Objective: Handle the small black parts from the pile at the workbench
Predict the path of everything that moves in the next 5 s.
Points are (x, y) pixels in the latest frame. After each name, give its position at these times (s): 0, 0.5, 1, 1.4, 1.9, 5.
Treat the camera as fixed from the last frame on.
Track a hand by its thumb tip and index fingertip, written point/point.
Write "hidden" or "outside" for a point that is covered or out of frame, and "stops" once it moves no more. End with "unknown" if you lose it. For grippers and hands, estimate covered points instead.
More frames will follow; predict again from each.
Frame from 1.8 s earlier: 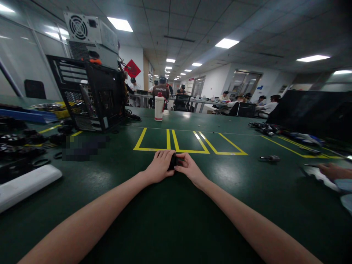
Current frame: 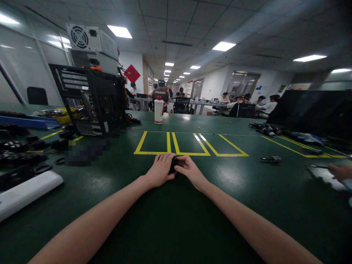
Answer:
small round black plastic part: (174, 165) (174, 165) (175, 164) (165, 158) (177, 159) (106, 204)
left hand: (174, 173)/(177, 156) (174, 173)/(177, 156) (175, 172)/(177, 156) (170, 163)/(167, 153) (183, 166)/(178, 153) (121, 207)/(126, 189)
right hand: (177, 168)/(178, 160) (177, 170)/(177, 159) (178, 166)/(178, 159) (177, 169)/(173, 162) (213, 160)/(210, 156) (196, 163)/(194, 160)

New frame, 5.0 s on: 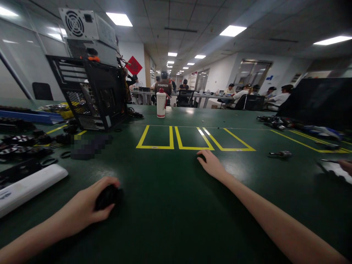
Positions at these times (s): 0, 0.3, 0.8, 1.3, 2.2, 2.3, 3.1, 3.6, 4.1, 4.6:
small round black plastic part: (108, 197) (170, 156) (179, 148) (178, 154) stops
left hand: (123, 199)/(128, 182) (174, 163)/(175, 153) (182, 154)/(182, 143) (181, 164)/(184, 145) (179, 164)/(180, 144) stops
right hand: (199, 157)/(197, 154) (182, 151)/(180, 151) (180, 146)/(180, 145) (182, 157)/(181, 151) (181, 153)/(180, 148) (180, 153)/(179, 148) stops

